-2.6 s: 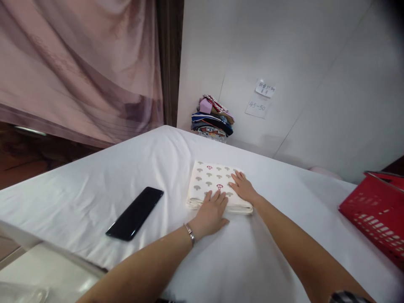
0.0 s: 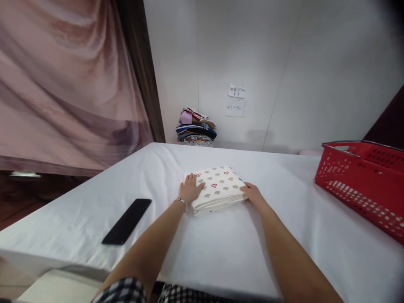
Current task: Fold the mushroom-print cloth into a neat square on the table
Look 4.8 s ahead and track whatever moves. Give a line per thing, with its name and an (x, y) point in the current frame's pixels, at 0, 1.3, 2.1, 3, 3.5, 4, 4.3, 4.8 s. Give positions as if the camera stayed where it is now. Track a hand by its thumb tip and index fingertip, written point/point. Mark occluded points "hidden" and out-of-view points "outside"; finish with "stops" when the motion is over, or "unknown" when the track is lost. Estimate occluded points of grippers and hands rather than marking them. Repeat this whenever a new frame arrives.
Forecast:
folded mushroom-print cloth: (217, 186) (213, 189) (217, 186) (234, 185) (237, 182) (231, 186) (230, 192) (226, 195)
left hand: (204, 184)/(197, 176) (210, 186)/(202, 177) (203, 182)/(197, 175) (208, 181)/(206, 175) (210, 182)/(208, 177) unknown
right hand: (242, 189)/(239, 186) (219, 176)/(222, 168) (239, 184)/(243, 180) (241, 180)/(240, 172) (216, 221)/(213, 199) (253, 181)/(253, 178) (254, 177)/(256, 172) (249, 181)/(254, 175)

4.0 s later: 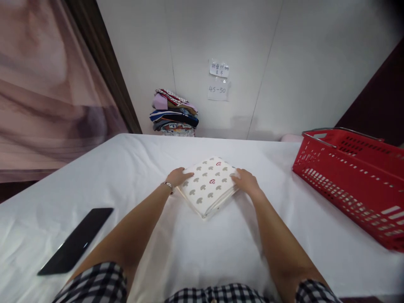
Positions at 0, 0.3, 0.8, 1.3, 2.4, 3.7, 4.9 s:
folded mushroom-print cloth: (208, 183) (207, 189) (203, 193) (201, 191) (205, 189) (200, 189) (199, 190)
right hand: (231, 176)/(232, 172) (233, 172)/(236, 165) (228, 175)/(234, 168) (227, 175)/(231, 166) (201, 206)/(203, 193) (208, 223)/(207, 207) unknown

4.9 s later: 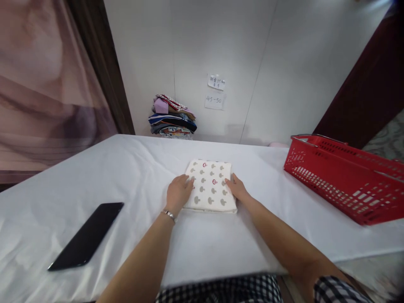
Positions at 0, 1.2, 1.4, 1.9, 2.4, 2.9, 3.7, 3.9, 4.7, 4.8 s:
left hand: (193, 181)/(191, 178) (190, 182)/(185, 180) (193, 183)/(186, 183) (194, 182)/(187, 186) (194, 182)/(187, 185) (194, 182)/(186, 185) stops

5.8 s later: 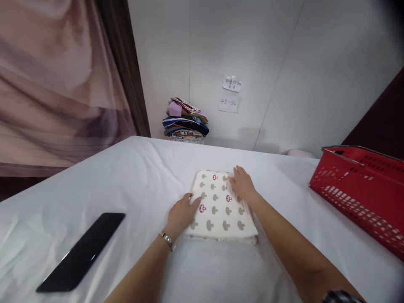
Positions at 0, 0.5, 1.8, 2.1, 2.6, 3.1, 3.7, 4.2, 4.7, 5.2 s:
folded mushroom-print cloth: (220, 202) (220, 202) (220, 202) (220, 202) (221, 200) (208, 184) (205, 182) stops
left hand: (199, 198)/(193, 195) (198, 199)/(193, 196) (199, 198)/(192, 196) (199, 197)/(192, 195) (203, 197)/(196, 181) (211, 190)/(208, 186) (212, 205)/(209, 204) (213, 203)/(209, 203) (213, 205)/(209, 201) (211, 202)/(209, 203)
right hand: (231, 178)/(234, 170) (218, 182)/(221, 173) (215, 226)/(211, 206) (232, 199)/(231, 186) (246, 194)/(248, 186) (246, 193)/(248, 182) (249, 187)/(244, 182) (239, 184)/(232, 180) stops

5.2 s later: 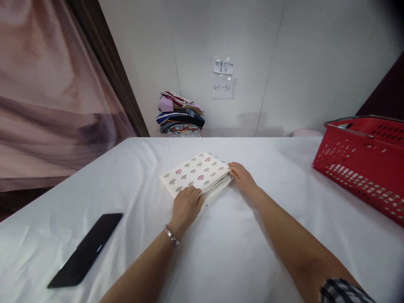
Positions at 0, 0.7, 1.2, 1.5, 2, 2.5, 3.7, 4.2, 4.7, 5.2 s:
folded mushroom-print cloth: (196, 176) (196, 176) (196, 176) (196, 176) (196, 176) (197, 176) (197, 176) (200, 178) (205, 179) (211, 209)
left hand: (202, 195)/(201, 197) (205, 198)/(203, 200) (205, 200)/(203, 199) (206, 200)/(204, 199) (206, 202)/(207, 195) (206, 203)/(207, 195) (203, 205)/(208, 193) (199, 208)/(207, 198) (193, 210)/(200, 203) (179, 236)/(193, 229)
right hand: (231, 172)/(226, 170) (233, 174)/(227, 172) (234, 175)/(228, 173) (234, 177)/(228, 174) (234, 171)/(231, 169) (232, 172)/(234, 175) (231, 171)/(232, 175) (232, 175)/(231, 175) (232, 183)/(237, 185) (243, 228)/(253, 236)

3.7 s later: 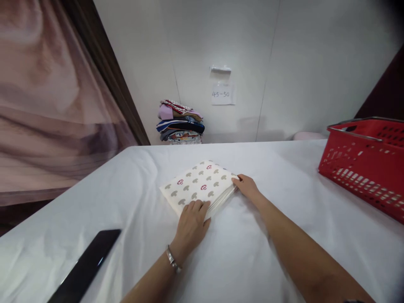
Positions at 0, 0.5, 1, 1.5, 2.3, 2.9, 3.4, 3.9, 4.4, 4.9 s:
folded mushroom-print cloth: (199, 186) (202, 188) (207, 189) (215, 223) (214, 217) (214, 217) (215, 213) (220, 199) (218, 200) (218, 204)
left hand: (206, 218)/(211, 204) (202, 221)/(210, 210) (195, 224)/(203, 215) (181, 255)/(196, 246) (205, 219)/(201, 203) (209, 227)/(200, 200) (187, 205)/(181, 202) (193, 191)/(186, 189) (194, 206)/(187, 197) (197, 217)/(197, 209)
right hand: (234, 179)/(235, 183) (235, 183)/(234, 183) (235, 192)/(241, 194) (250, 244)/(262, 251) (217, 229)/(217, 211) (224, 201)/(225, 188) (243, 202)/(250, 189) (245, 188)/(255, 173) (250, 204)/(260, 192) (247, 221)/(242, 213)

